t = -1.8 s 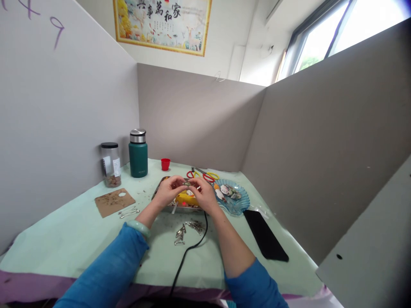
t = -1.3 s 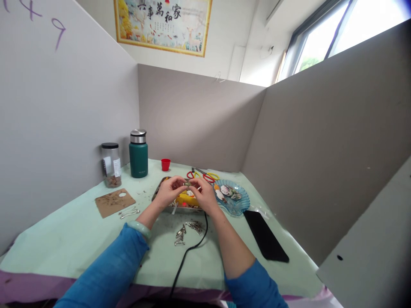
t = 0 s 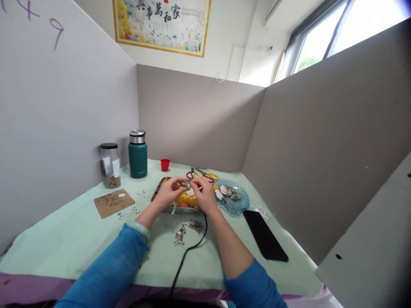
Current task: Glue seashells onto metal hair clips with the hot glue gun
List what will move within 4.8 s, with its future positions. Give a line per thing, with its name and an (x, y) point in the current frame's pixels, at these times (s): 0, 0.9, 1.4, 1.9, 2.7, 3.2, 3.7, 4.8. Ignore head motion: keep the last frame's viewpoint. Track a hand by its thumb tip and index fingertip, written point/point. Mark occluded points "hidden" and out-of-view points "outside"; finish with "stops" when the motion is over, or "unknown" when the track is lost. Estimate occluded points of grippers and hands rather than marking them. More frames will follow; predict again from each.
metal hair clip with seashell: (186, 184) (188, 186) (186, 183) (186, 185) (187, 185) (186, 185) (189, 184) (222, 189)
right hand: (193, 183)/(191, 186) (193, 184)/(191, 187) (190, 185)/(189, 184) (188, 188)/(188, 186) (190, 187)/(187, 183) (190, 188)/(187, 183) (196, 184)/(193, 182) (225, 190)/(222, 189)

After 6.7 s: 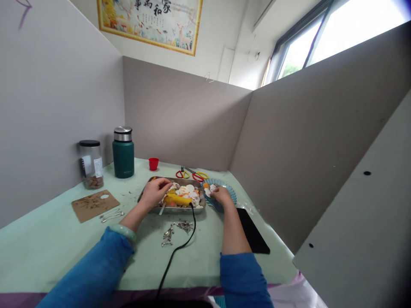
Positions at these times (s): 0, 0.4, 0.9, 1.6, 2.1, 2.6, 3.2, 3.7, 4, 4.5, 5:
yellow hot glue gun: (177, 199) (177, 199) (177, 199) (177, 199) (177, 199) (177, 199) (177, 199) (176, 198) (183, 187) (193, 180) (194, 180)
left hand: (172, 184)/(171, 186) (172, 184)/(171, 186) (170, 182)/(170, 185) (170, 183)/(170, 186) (171, 183)/(170, 186) (171, 183)/(170, 186) (170, 182)/(169, 185) (167, 180)/(165, 185) (164, 179)/(163, 185) (166, 192)/(168, 191) (171, 201)/(179, 198)
right hand: (211, 195)/(212, 195) (215, 193)/(214, 191) (212, 185)/(211, 186) (213, 196)/(213, 194) (212, 197)/(210, 195) (214, 190)/(213, 187) (214, 190)/(213, 188) (175, 205)/(178, 197) (185, 190)/(184, 188) (188, 187)/(190, 190) (188, 186)/(190, 189)

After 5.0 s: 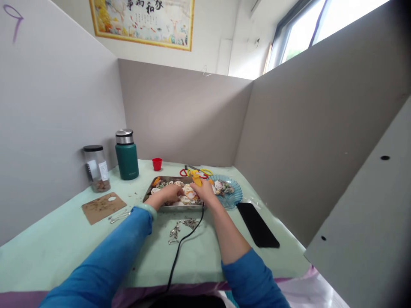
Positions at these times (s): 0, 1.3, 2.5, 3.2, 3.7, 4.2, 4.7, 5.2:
left hand: (176, 200)/(184, 196) (179, 197)/(181, 197) (180, 198)/(182, 197) (175, 199)/(178, 200) (176, 192)/(178, 192) (175, 197)/(178, 198) (174, 191)/(176, 192) (175, 196)/(175, 197)

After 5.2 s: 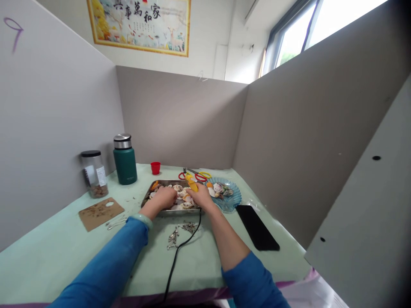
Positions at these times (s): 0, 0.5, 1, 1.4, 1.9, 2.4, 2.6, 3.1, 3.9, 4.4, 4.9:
yellow hot glue gun: (192, 183) (192, 183) (191, 183) (192, 183) (192, 183) (192, 181) (199, 176) (201, 174) stops
left hand: (174, 200)/(174, 201) (176, 200)/(177, 201) (174, 201)/(178, 200) (174, 202)/(177, 202) (175, 192)/(178, 191) (181, 192)/(182, 192) (187, 199)/(193, 195) (184, 199)/(186, 198) (185, 200)/(186, 197) (179, 196)/(184, 196) (176, 199)/(180, 197)
right hand: (187, 189)/(190, 190) (188, 190)/(189, 191) (187, 190)/(189, 191) (187, 190)/(189, 191) (187, 189)/(189, 190) (187, 187)/(188, 186) (194, 182)/(194, 180) (197, 181)/(196, 181) stops

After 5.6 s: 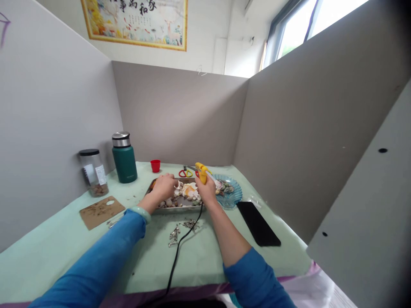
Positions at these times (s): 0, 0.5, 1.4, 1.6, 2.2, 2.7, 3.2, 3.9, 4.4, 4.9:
yellow hot glue gun: (202, 171) (201, 172) (194, 174) (194, 174) (198, 173) (197, 173) (197, 173) (191, 176) (194, 175) (195, 174)
pale pink seashell: hidden hidden (178, 184) (178, 184) (161, 186) (162, 184) (178, 182) (180, 187) stops
left hand: (173, 188)/(175, 188) (177, 197)/(178, 196) (183, 188)/(182, 191) (184, 189)/(180, 193) (161, 178)/(160, 176) (169, 187)/(167, 184) (177, 182)/(176, 186) (182, 184)/(181, 188) stops
right hand: (198, 178)/(197, 177) (197, 178)/(197, 176) (188, 185)/(189, 183) (188, 184)/(190, 184) (193, 182)/(193, 181) (192, 182)/(193, 181) (191, 181)/(192, 180) (184, 186)/(185, 181) (185, 185)/(186, 181) (186, 184)/(188, 180)

